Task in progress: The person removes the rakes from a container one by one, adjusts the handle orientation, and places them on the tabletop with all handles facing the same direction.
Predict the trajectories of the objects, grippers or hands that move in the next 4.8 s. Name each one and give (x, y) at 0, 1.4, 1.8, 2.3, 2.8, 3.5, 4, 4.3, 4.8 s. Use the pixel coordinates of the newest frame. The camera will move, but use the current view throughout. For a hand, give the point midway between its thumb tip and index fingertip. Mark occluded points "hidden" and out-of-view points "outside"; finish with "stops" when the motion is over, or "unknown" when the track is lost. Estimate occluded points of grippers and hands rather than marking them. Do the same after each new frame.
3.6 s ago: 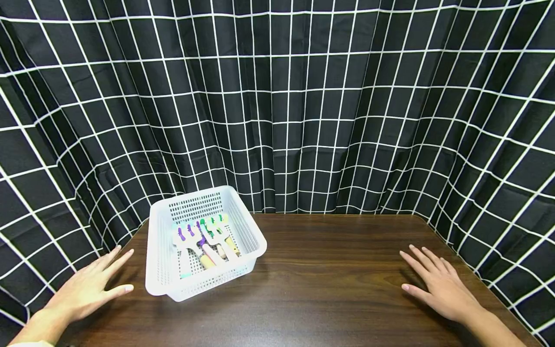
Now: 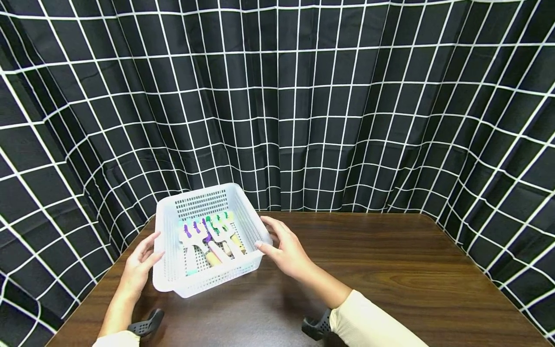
light blue rake with white handle: (226, 239) (226, 239) (221, 237) (223, 237) (221, 238) (224, 235) (227, 230) (231, 228) (250, 225)
right hand: (263, 232) (224, 242) (225, 251) (225, 255) (225, 251) (228, 235) (238, 223) (245, 221) (266, 219)

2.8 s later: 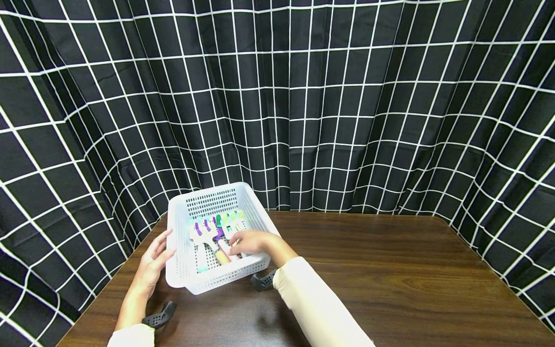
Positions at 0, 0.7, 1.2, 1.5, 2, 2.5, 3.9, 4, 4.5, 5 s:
light blue rake with white handle: (232, 236) (234, 234) (237, 229) (241, 227) (261, 225) (276, 213) (301, 224) (300, 224) (296, 228) (292, 230)
right hand: (235, 250) (239, 234) (249, 222) (255, 221) (276, 219) (300, 208) (318, 225) (317, 227) (311, 241) (301, 245)

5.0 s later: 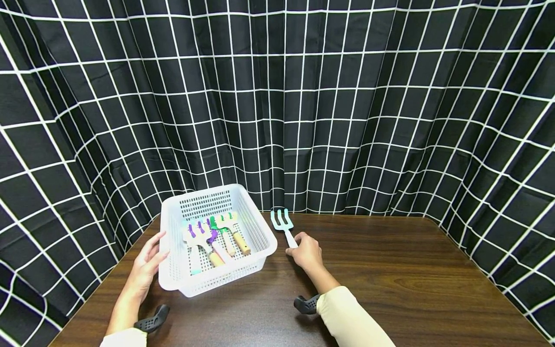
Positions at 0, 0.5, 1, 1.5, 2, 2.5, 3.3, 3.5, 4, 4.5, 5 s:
right hand: (296, 246) (294, 246) (291, 247) (288, 249) (288, 246) (295, 223) (263, 217) (254, 218) (245, 222) (238, 229) (234, 236)

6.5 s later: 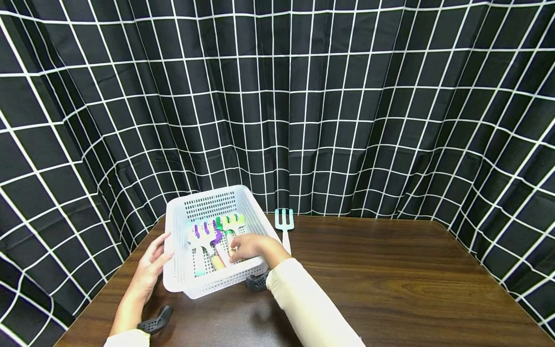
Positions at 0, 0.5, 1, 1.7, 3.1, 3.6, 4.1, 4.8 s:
lime green rake with wooden handle: (237, 231) (236, 230) (234, 228) (237, 230) (261, 219) (283, 214) (301, 222) (313, 227)
right hand: (235, 255) (235, 246) (238, 233) (248, 221) (290, 216) (309, 216) (324, 223) (331, 228)

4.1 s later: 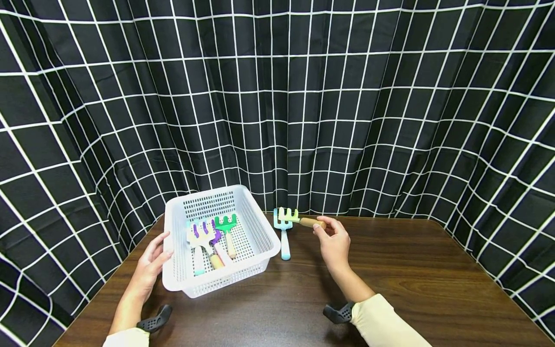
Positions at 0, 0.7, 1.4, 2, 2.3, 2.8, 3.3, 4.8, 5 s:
lime green rake with wooden handle: (300, 221) (312, 225) (311, 227) (309, 230) stops
right hand: (322, 222) (329, 227) (328, 233) (320, 244) (316, 245) (313, 247) (314, 247) (277, 224) (268, 223)

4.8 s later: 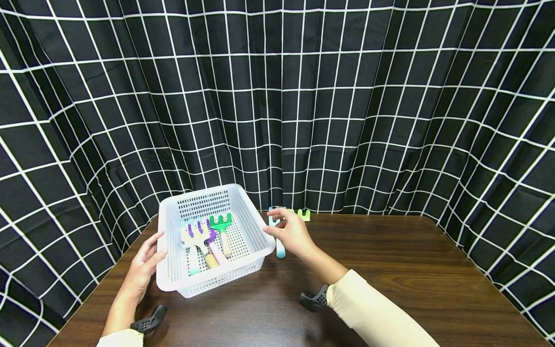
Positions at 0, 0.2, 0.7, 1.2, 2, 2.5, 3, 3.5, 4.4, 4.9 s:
cream rake with wooden handle: (205, 251) (205, 251) (205, 251) (205, 251) (205, 251) (205, 250) (204, 248) (207, 245) (210, 235) (220, 232)
right hand: (271, 222) (262, 222) (242, 227) (230, 233) (216, 247) (213, 254) (208, 261) (210, 263) (219, 238) (231, 227)

